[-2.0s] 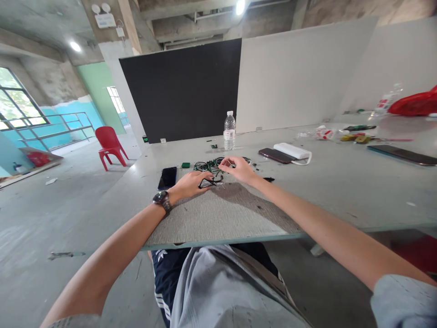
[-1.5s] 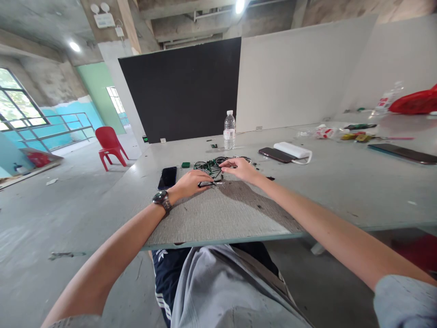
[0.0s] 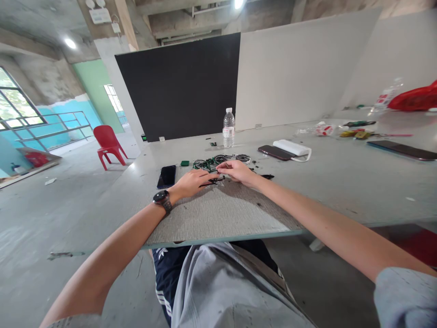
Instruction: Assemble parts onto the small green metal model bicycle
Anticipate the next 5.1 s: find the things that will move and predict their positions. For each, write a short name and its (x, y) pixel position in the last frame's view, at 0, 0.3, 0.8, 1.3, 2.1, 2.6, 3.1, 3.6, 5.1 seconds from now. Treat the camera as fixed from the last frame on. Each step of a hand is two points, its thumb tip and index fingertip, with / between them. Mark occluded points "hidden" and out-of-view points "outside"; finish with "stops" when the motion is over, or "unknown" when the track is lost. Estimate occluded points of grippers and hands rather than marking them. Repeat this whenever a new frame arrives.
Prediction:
black model bicycle frame piece: (210, 182) (210, 183) (210, 183) (210, 182) (210, 182) (210, 183) (211, 184) (212, 185) (203, 172)
left hand: (211, 184)/(218, 176) (210, 183)/(218, 179) (208, 180)/(215, 177) (208, 179)/(217, 175) (207, 179)/(217, 176) (209, 180)/(216, 178) (210, 181)/(217, 180) (210, 181)/(219, 180) (214, 182)/(211, 166)
right hand: (216, 169)/(216, 170) (215, 172)/(215, 173) (213, 171)/(214, 172) (215, 169)/(215, 172) (216, 168)/(216, 170) (213, 171)/(214, 170) (214, 178)/(214, 174) (215, 179)/(220, 182) (214, 165)/(217, 168)

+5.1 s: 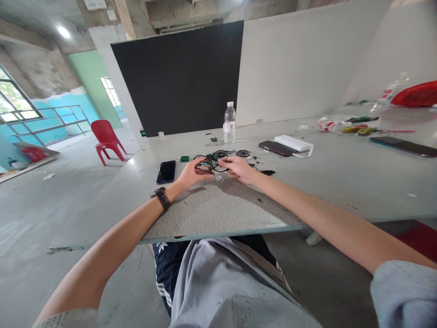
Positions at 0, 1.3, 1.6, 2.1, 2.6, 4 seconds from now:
curved black model mudguard: (220, 169) (213, 180) stops
left hand: (215, 177)/(211, 161) (210, 171)/(208, 166) (210, 171)/(208, 167) (211, 168)/(210, 168) (212, 171)/(208, 168) (206, 167)/(204, 166)
right hand: (215, 161)/(217, 164) (210, 169)/(211, 168) (210, 169)/(210, 169) (210, 170)/(211, 170) (210, 171)/(212, 171) (206, 180)/(203, 178)

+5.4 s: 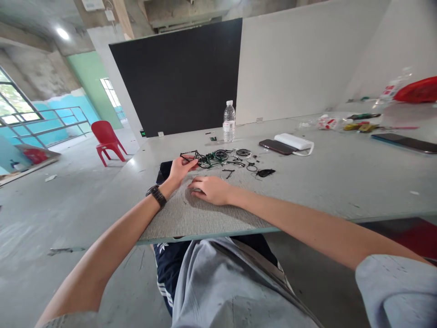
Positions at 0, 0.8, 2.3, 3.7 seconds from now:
black model bicycle frame piece: (189, 157) (183, 155) (195, 165) (199, 170)
left hand: (200, 160)/(195, 159) (192, 155)/(188, 156) (202, 161)/(203, 162) (208, 172)/(202, 176)
right hand: (192, 194)/(187, 190) (209, 173)/(207, 175) (205, 172)/(209, 172) (203, 177)/(206, 177)

